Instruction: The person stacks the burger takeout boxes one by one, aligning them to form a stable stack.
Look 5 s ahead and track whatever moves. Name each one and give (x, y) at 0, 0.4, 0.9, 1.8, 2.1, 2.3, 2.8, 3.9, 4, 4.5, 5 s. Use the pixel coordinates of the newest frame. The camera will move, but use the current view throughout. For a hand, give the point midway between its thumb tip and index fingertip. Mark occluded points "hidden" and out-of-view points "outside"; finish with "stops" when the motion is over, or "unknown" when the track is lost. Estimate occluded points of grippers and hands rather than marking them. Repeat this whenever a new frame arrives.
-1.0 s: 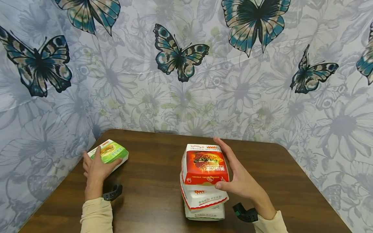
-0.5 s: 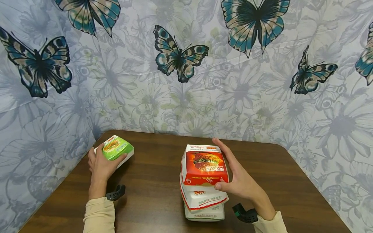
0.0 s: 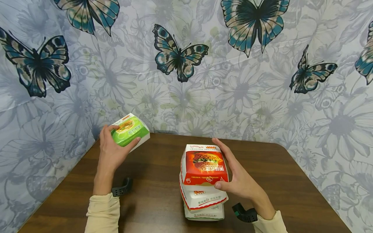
green burger box: (129, 133) (146, 126) (164, 128) (200, 143) (206, 146) (207, 147) (205, 146) (210, 150) stops
red burger box: (205, 165) (204, 166) (204, 166) (204, 175) (205, 178) (205, 178) (204, 177) (206, 182) stops
left hand: (126, 134) (140, 128) (160, 130) (197, 147) (204, 150) (206, 151) (204, 150) (207, 156) (207, 157) stops
right hand: (214, 162) (214, 162) (213, 162) (215, 162) (220, 160) (220, 160) (219, 159) (227, 154) (227, 154) (223, 160) (225, 161)

